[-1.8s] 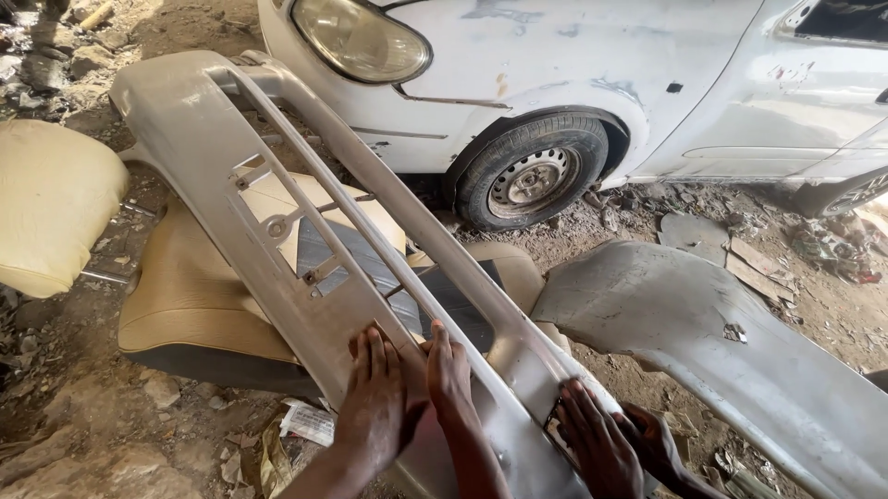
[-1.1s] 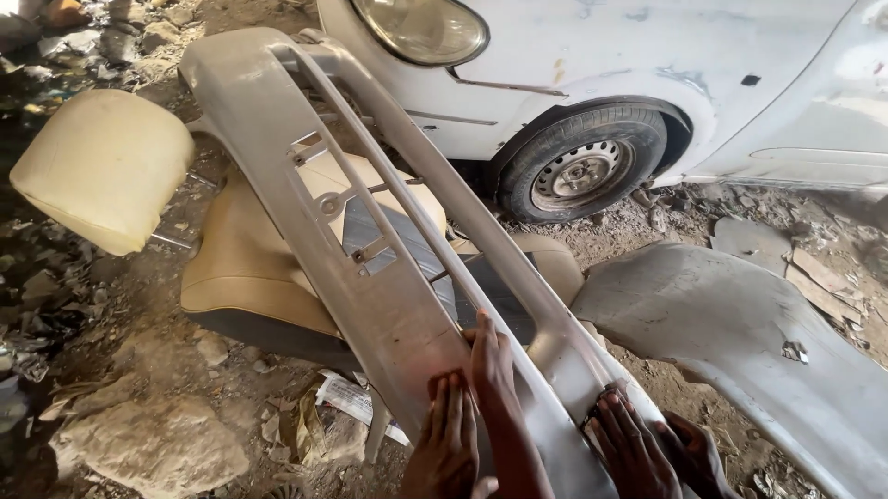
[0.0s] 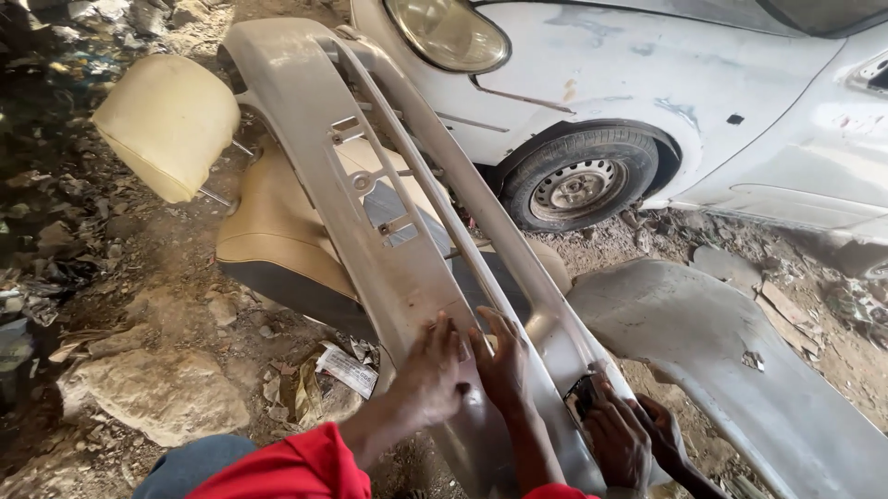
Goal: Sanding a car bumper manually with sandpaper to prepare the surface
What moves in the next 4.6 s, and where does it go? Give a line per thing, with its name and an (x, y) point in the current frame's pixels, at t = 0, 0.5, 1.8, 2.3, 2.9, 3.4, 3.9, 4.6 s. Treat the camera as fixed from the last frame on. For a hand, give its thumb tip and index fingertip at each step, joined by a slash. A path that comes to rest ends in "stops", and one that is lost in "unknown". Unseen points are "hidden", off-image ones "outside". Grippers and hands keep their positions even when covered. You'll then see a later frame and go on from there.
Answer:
reddish-brown sandpaper piece: hidden hidden hidden hidden hidden (444, 336) (477, 318) (458, 293)
left hand: (472, 380)/(458, 324) (352, 425)/(336, 410) unknown
right hand: (471, 329)/(477, 310) (417, 347)/(426, 327) (492, 308)/(477, 312) (488, 309)/(473, 313) (487, 315)/(471, 331) (453, 336)/(451, 316) (488, 312)/(482, 311) (475, 285)/(476, 287)

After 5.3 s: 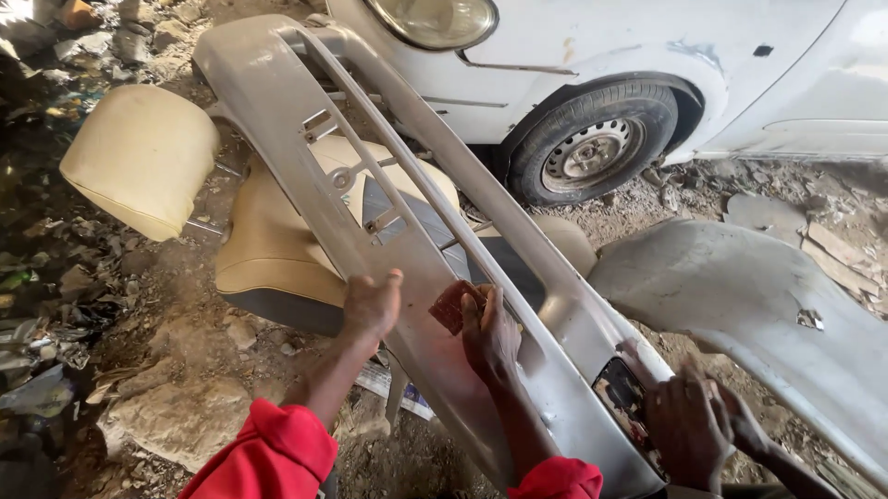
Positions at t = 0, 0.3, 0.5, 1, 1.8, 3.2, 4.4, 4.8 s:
reddish-brown sandpaper piece: (455, 306) (458, 301) (455, 301) (447, 314) (442, 317) (445, 330) (459, 340) (456, 333)
left hand: (406, 278)/(373, 272) (432, 374)/(457, 313) (440, 386)/(456, 315) (454, 387)/(448, 326) (474, 402)/(459, 325) (460, 402)/(465, 335) (485, 424)/(475, 351) (478, 418)/(471, 342)
right hand: (464, 295)/(473, 295) (466, 297)/(475, 297) (463, 297)/(473, 294) (475, 297)/(472, 292) (477, 294)/(471, 297) (459, 309)/(471, 302) (476, 334)/(481, 329) (469, 322)/(485, 330)

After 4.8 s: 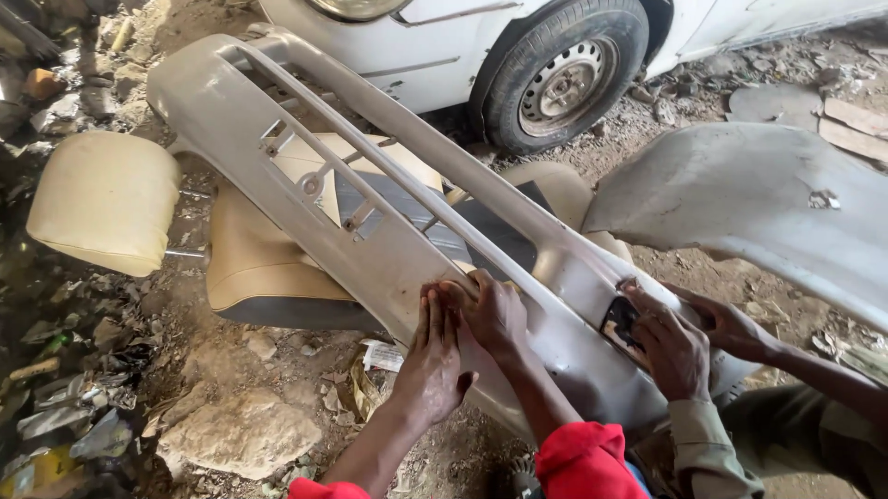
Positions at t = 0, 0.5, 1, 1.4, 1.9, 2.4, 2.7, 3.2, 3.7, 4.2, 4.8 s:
reddish-brown sandpaper piece: (437, 297) (434, 291) (437, 286) (446, 299) (446, 307) (434, 302) (444, 314) (428, 300) (415, 297) (436, 305) (439, 311)
left hand: (480, 372)/(451, 301) (485, 363)/(445, 295) (506, 361)/(455, 305) (503, 366)/(452, 314) (501, 358)/(451, 304) (484, 352)/(432, 301) (499, 370)/(446, 313) (481, 346)/(426, 296) (498, 359)/(433, 307) (512, 368)/(448, 313) (511, 373)/(456, 311)
right hand: (445, 282)/(466, 286) (454, 285)/(463, 276) (469, 278)/(471, 297) (472, 278)/(474, 297) (470, 284)/(473, 301) (455, 287)/(464, 283) (449, 292)/(462, 285) (453, 288)/(462, 279) (458, 287)/(464, 279) (460, 287)/(462, 282) (454, 294)/(466, 269)

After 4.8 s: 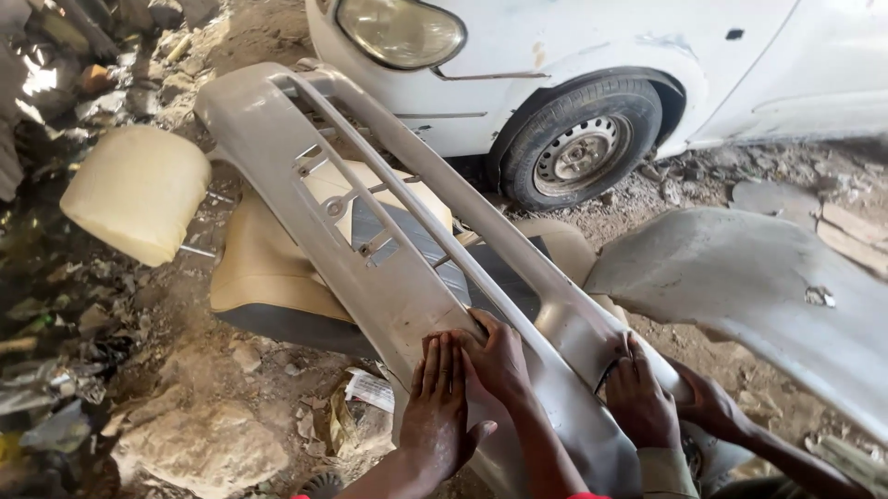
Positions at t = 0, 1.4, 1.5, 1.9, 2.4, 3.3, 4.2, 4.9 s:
reddish-brown sandpaper piece: (440, 347) (436, 348) (438, 345) (433, 343) (420, 320) (437, 345) (407, 319) (434, 344)
left hand: (500, 425)/(458, 348) (509, 419)/(450, 346) (500, 399)/(443, 331) (502, 403)/(445, 333) (490, 391)/(435, 321) (502, 407)/(452, 339) (481, 379)/(423, 318) (503, 422)/(452, 347)
right hand: (457, 332)/(472, 310) (467, 320)/(466, 342) (468, 320)/(470, 343) (466, 319)/(463, 337) (462, 323)/(467, 319) (459, 323)/(461, 340) (458, 326)/(467, 345) (466, 322)/(468, 343)

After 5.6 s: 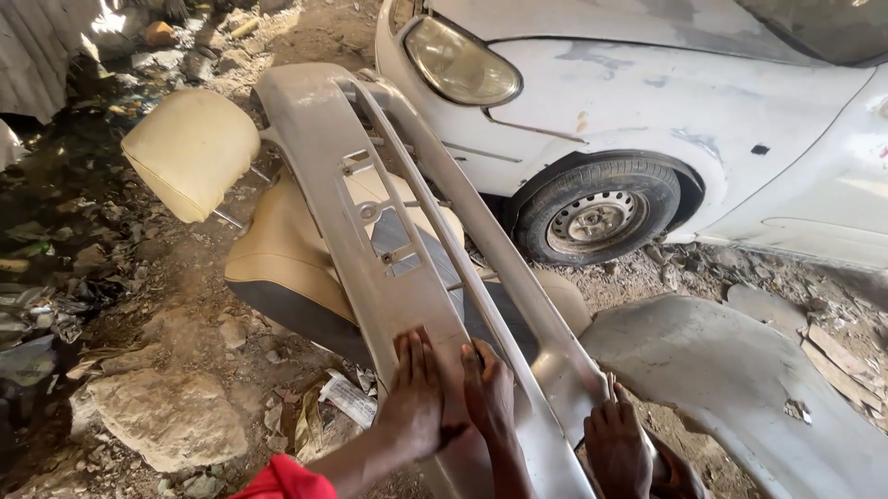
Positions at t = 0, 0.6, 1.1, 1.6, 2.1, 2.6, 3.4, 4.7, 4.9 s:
reddish-brown sandpaper piece: (412, 344) (435, 362) (420, 338) (409, 332) (422, 344) (418, 347) (410, 338) (426, 355) (411, 328)
left hand: (477, 445)/(437, 356) (483, 439)/(442, 350) (469, 420)/(435, 341) (473, 422)/(429, 343) (475, 445)/(444, 357) (477, 429)/(436, 354) (475, 423)/(432, 348) (481, 437)/(446, 353) (460, 401)/(428, 339)
right hand: (469, 348)/(466, 363) (467, 347)/(464, 361) (467, 350)/(466, 349) (462, 350)/(470, 341) (461, 350)/(463, 358) (461, 349)/(467, 367) (461, 348)/(465, 363) (459, 347)/(464, 364) (457, 349)/(462, 354)

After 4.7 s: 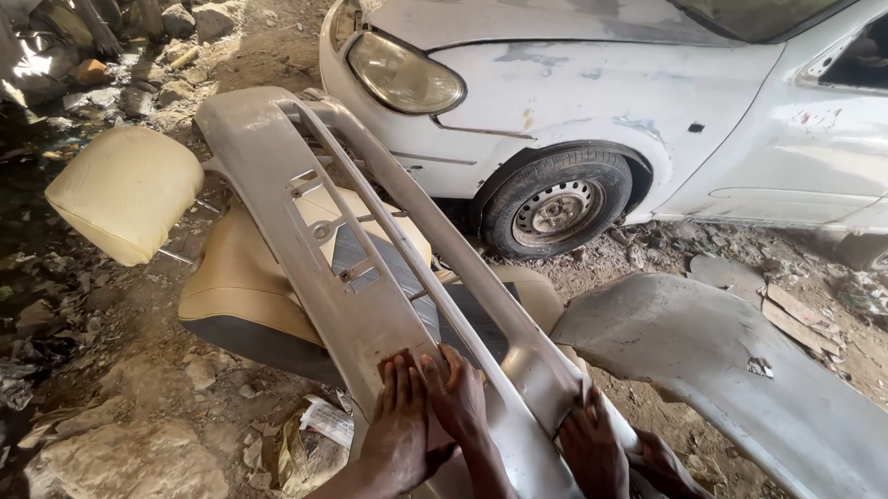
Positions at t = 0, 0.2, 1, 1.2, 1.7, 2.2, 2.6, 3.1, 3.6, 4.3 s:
reddish-brown sandpaper piece: (397, 367) (380, 342) (405, 383) (385, 351) (401, 370) (405, 371) (422, 377) (409, 372) (402, 383) (406, 365)
left hand: (463, 441)/(416, 363) (439, 407)/(399, 350) (467, 449)/(416, 367) (463, 437)/(408, 360) (468, 446)/(424, 367) (442, 452)/(425, 374) (379, 395)/(349, 348) (388, 485)/(407, 410) (410, 465)/(422, 404) (436, 430)/(415, 375)
right hand: (428, 355)/(436, 371) (427, 357)/(434, 361) (439, 355)/(434, 354) (436, 355)/(436, 349) (426, 361)/(431, 353) (418, 363)/(436, 353) (420, 360)/(449, 346) (429, 359)/(435, 367) (399, 370)/(426, 348) (420, 348)/(424, 366)

